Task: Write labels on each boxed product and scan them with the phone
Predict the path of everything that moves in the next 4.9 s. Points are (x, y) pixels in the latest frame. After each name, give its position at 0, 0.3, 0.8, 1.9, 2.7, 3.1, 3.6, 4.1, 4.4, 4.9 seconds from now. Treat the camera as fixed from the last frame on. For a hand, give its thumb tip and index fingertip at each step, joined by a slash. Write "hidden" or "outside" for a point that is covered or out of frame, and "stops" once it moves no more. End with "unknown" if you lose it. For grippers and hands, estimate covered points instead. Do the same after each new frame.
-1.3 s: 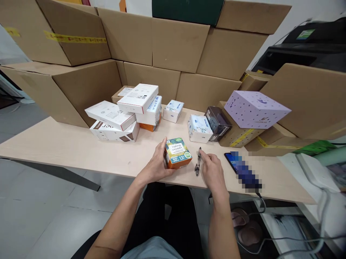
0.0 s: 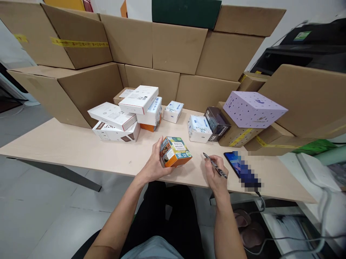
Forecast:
black and clear pen: (215, 166) (216, 166) (217, 167) (205, 144) (202, 142) (202, 143) (206, 144) (195, 151) (195, 157) (195, 157)
left hand: (174, 168)/(161, 136) (175, 164)/(163, 131) (173, 164)/(169, 143) (177, 161)/(182, 154) stops
right hand: (207, 160)/(208, 158) (209, 160)/(207, 155) (210, 157)/(211, 152) (191, 144)/(187, 147) (189, 143)/(187, 147) (189, 144)/(187, 147) (200, 154)/(201, 156) (194, 158)/(200, 162) (215, 161)/(225, 157) (234, 171)/(249, 162)

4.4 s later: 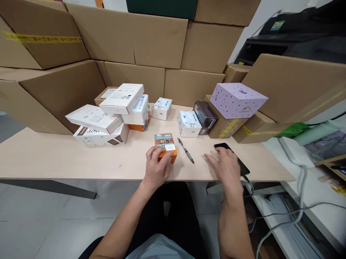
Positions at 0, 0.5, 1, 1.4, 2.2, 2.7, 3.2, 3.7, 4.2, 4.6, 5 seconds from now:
small orange printed box: (165, 146) (165, 146) (166, 147) (166, 148) (165, 147) (165, 147) (160, 126) (160, 121) stops
black and clear pen: (186, 150) (186, 150) (186, 150) (186, 150) (186, 150) (186, 150) (186, 150) (186, 150) (186, 150) (183, 148) (197, 144)
black smartphone: (232, 159) (230, 158) (213, 156) (195, 159) (195, 159) (222, 157) (228, 154) (233, 158) stops
white and blue tissue pack: (189, 124) (189, 124) (189, 124) (189, 124) (189, 124) (189, 124) (189, 124) (190, 122) (188, 125) (163, 152) (163, 150)
left hand: (167, 159)/(173, 152) (167, 159)/(173, 152) (168, 158)/(173, 153) (168, 159)/(173, 152) (168, 159)/(172, 153) (171, 160)/(172, 153) (159, 131)/(165, 129) (198, 133)/(190, 121) (186, 132)/(184, 118) (164, 169)/(162, 152) (167, 167)/(159, 151)
right hand: (206, 154)/(215, 150) (225, 161)/(238, 151) (210, 164)/(224, 152) (192, 169)/(198, 161) (192, 168)/(197, 160) (220, 163)/(227, 153) (223, 154)/(229, 148) (206, 153)/(203, 156) (206, 154)/(203, 157) (186, 153)/(186, 149) (201, 149)/(200, 147)

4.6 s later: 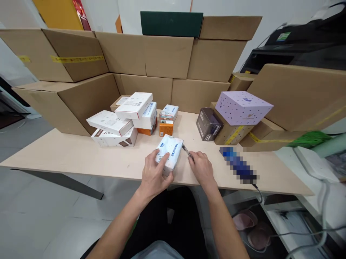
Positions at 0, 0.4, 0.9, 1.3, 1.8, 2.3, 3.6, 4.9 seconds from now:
black and clear pen: (188, 152) (201, 149) (202, 148) (203, 149) (203, 149) (203, 149) (214, 147) (197, 147)
white and blue tissue pack: (168, 154) (168, 152) (178, 152) (179, 152) (175, 156) (177, 151) (175, 155) (172, 156)
left hand: (168, 171)/(167, 154) (172, 169)/(164, 153) (163, 168)/(167, 143) (169, 164)/(165, 139) (166, 163)/(154, 143) (167, 162)/(154, 141) (187, 171)/(191, 162) (187, 167)/(187, 157)
right hand: (191, 158)/(190, 153) (206, 155)/(205, 152) (207, 151)/(202, 149) (195, 157)/(192, 150) (191, 164)/(192, 155) (191, 164)/(193, 150) (211, 150)/(213, 151) (191, 147)/(189, 151)

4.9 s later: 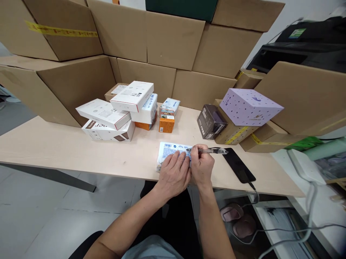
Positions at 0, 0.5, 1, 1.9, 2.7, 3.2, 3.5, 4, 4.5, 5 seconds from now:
black smartphone: (238, 165) (238, 165) (238, 165) (236, 163) (203, 163) (200, 163) (206, 162) (237, 164) (245, 162) (248, 166)
white and blue tissue pack: (175, 156) (175, 156) (177, 154) (179, 154) (175, 154) (175, 153) (176, 154) (173, 150) (151, 134) (150, 133)
left hand: (189, 168)/(190, 157) (189, 169)/(190, 157) (188, 167)/(189, 156) (188, 166)/(189, 155) (186, 166)/(188, 157) (187, 166)/(187, 158) (188, 167)/(188, 156) (183, 161)/(183, 150) (161, 141)/(161, 132) (175, 160)/(180, 156)
right hand: (195, 147)/(192, 150) (196, 147)/(194, 150) (200, 156)/(203, 157) (231, 167)/(244, 157) (196, 175)/(204, 164) (195, 174)/(201, 165) (200, 172)/(209, 161) (234, 168)/(241, 158) (241, 167)/(249, 158) (218, 139)/(226, 133)

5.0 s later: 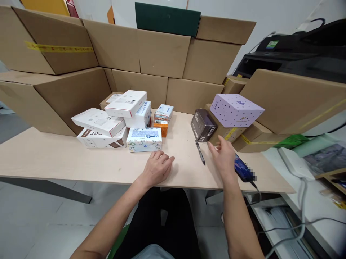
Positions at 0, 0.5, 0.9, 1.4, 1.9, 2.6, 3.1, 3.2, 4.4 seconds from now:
black and clear pen: (201, 153) (201, 153) (201, 153) (201, 153) (201, 153) (201, 153) (201, 153) (201, 153) (204, 146)
dark brown snack box: (204, 125) (200, 124) (198, 122) (184, 159) (183, 158) (183, 168) stops
left hand: (170, 164)/(175, 159) (169, 164)/(171, 162) (168, 165)/(171, 161) (159, 158)/(162, 145) (157, 162)/(159, 149) (163, 168)/(163, 163) (164, 165)/(163, 154) (164, 165)/(163, 155) (166, 167)/(169, 156)
right hand: (210, 142)/(217, 135) (195, 129)/(206, 124) (200, 129)/(212, 120) (201, 165)/(206, 147) (199, 169)/(204, 149) (201, 188)/(205, 176) (203, 185)/(205, 171) (209, 175)/(210, 166) (194, 147)/(192, 149)

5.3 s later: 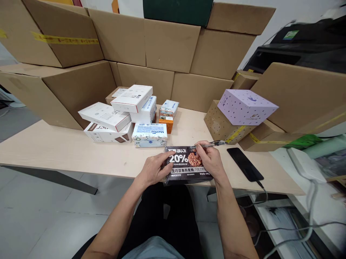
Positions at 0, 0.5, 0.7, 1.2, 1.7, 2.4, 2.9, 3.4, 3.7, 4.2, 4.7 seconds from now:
black and clear pen: (209, 145) (212, 148) (203, 147) (208, 153) stops
black smartphone: (245, 165) (245, 165) (245, 165) (244, 161) (242, 161) (220, 171) (211, 169) (212, 168) (229, 166) (237, 165) (244, 169)
right hand: (197, 145)/(195, 149) (207, 149)/(208, 147) (203, 152)/(205, 154) (232, 163)/(252, 156) (236, 166)/(253, 156) (211, 179)/(220, 170) (204, 178)/(209, 168) (205, 177)/(211, 167) (222, 175)/(235, 163) (234, 171)/(242, 162) (205, 179)/(206, 148)

